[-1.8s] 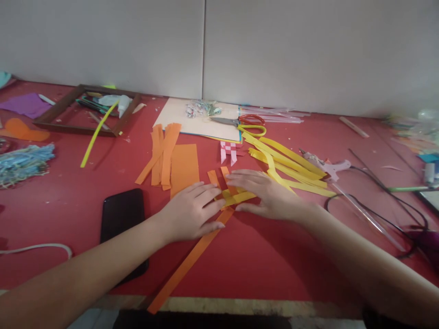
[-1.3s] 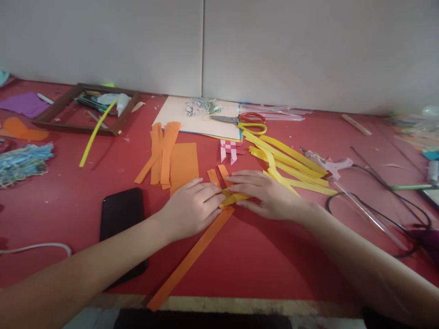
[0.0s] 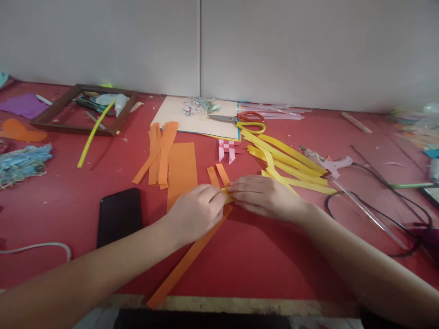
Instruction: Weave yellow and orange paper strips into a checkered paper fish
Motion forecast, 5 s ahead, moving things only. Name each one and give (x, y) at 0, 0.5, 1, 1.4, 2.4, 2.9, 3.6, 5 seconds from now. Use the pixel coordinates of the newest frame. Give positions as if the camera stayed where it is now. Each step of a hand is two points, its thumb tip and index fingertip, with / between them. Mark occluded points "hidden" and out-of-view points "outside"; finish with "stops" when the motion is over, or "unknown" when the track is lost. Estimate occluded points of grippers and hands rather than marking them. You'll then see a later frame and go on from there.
long orange paper strip: (189, 257) (189, 257) (188, 258) (222, 266) (251, 259) stops
left hand: (221, 206)/(222, 203) (221, 205)/(222, 206) (217, 200)/(221, 203) (216, 197)/(226, 184) (222, 206)/(225, 198) (222, 210)/(226, 195) (213, 240)/(227, 196) (216, 207)/(219, 204)
right hand: (240, 203)/(230, 200) (241, 202)/(232, 200) (229, 236)/(212, 239) (244, 236)/(222, 235) (247, 229)/(234, 226) (244, 197)/(232, 191) (237, 197)/(227, 182) (238, 196)/(227, 193)

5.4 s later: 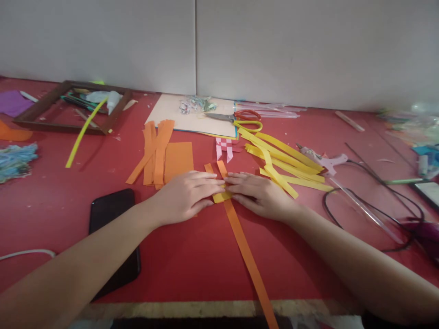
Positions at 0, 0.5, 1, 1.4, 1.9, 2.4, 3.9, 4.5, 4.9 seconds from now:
left hand: (212, 201)/(224, 190) (215, 203)/(226, 196) (232, 233)/(238, 192) (233, 236)/(237, 190) unknown
right hand: (237, 195)/(225, 193) (243, 189)/(234, 185) (243, 181)/(243, 182) (244, 178)/(242, 176) (246, 178)/(243, 180) (244, 179)/(241, 179) (244, 192)/(248, 190) (245, 190)/(243, 187) (242, 195)/(250, 195)

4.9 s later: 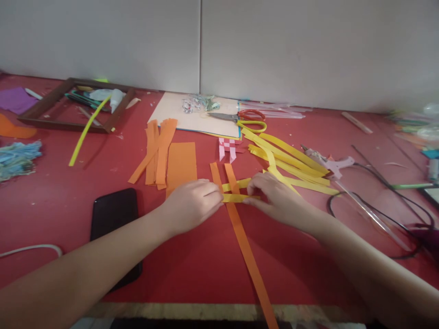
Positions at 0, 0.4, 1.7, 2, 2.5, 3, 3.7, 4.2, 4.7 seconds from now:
pink and red checkered paper fish: (227, 147) (227, 147) (227, 147) (227, 147) (227, 147) (227, 147) (234, 124) (220, 164) (218, 174)
left hand: (224, 201)/(219, 203) (224, 202)/(220, 200) (221, 200)/(232, 194) (223, 202)/(230, 195) (226, 202)/(229, 196) (225, 202)/(229, 196) (212, 178)/(216, 174) (212, 170)/(209, 167) (213, 176)/(210, 169)
right hand: (245, 197)/(253, 197) (248, 189)/(244, 189) (248, 187)/(240, 185) (240, 194)/(232, 187) (240, 195)/(232, 191) (246, 173)/(239, 170) (250, 126)/(245, 129) (231, 166)/(227, 167) (234, 174)/(224, 172)

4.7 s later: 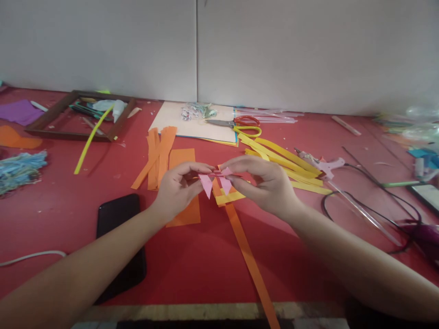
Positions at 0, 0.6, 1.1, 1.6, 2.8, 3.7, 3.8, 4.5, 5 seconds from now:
pink and red checkered paper fish: (216, 177) (219, 155) (217, 147) (217, 148) (218, 149) (220, 152) (220, 153) (221, 151) (223, 145)
left hand: (212, 180)/(209, 174) (214, 159)/(213, 140) (210, 146)/(210, 141) (207, 149)/(204, 142) (208, 149)/(201, 139) (205, 150)/(204, 149) (205, 151)/(205, 149) (208, 156)/(208, 152) (210, 161)/(210, 148)
right hand: (231, 177)/(222, 176) (240, 164)/(231, 169) (235, 153)/(227, 154) (236, 150)/(229, 149) (239, 143)/(234, 136) (230, 149)/(236, 138) (231, 148)/(235, 137) (234, 150)/(232, 134) (233, 147)/(235, 137)

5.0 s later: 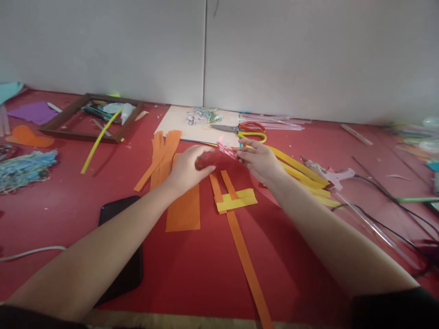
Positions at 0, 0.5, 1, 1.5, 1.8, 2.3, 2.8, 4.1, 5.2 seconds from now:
long orange paper strip: (248, 267) (248, 267) (248, 267) (248, 267) (248, 267) (269, 274) (275, 233) (273, 211) (273, 211)
yellow and orange paper weave: (231, 198) (231, 198) (231, 198) (231, 198) (233, 200) (232, 199) (232, 200) (230, 211) (223, 214)
pink and red checkered paper fish: (227, 151) (220, 155) (221, 156) (223, 162) stops
left hand: (213, 166)/(214, 153) (214, 157)/(215, 154) (207, 162)/(218, 159) (214, 178)/(218, 176) (223, 204)/(223, 206) (217, 216)/(223, 207) (223, 216)/(223, 207) (216, 210)/(220, 212) (209, 201)/(217, 202)
right hand: (237, 153)/(239, 143) (230, 155)/(230, 149) (234, 154)/(236, 144) (248, 178)/(244, 181) (241, 235)/(250, 229) (244, 239)/(243, 241) (259, 207)/(260, 199) (239, 206)/(222, 199) (235, 204)/(226, 198)

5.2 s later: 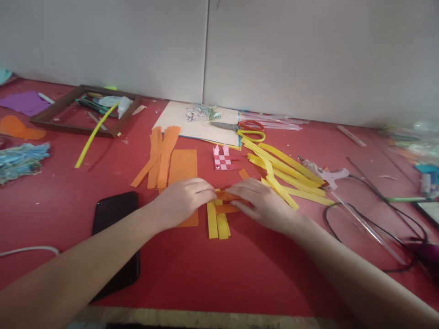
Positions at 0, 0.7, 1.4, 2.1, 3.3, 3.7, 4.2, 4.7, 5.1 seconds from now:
long orange paper strip: (270, 207) (270, 207) (270, 207) (270, 207) (270, 207) (272, 211) (259, 208) (218, 223) (182, 213)
left hand: (208, 198)/(215, 199) (221, 212)/(219, 201) (218, 212)/(218, 204) (218, 208)/(218, 203) (211, 198)/(212, 197) (211, 195)/(211, 195) (212, 193)/(211, 187) (209, 190)/(203, 189) (178, 170)/(183, 163)
right hand: (233, 201)/(224, 195) (232, 200)/(235, 200) (238, 187)/(237, 185) (215, 166)/(212, 164) (245, 170)/(252, 174) (260, 198)/(262, 200) (254, 193)/(259, 192) (234, 216)/(241, 209) (233, 211)/(225, 206)

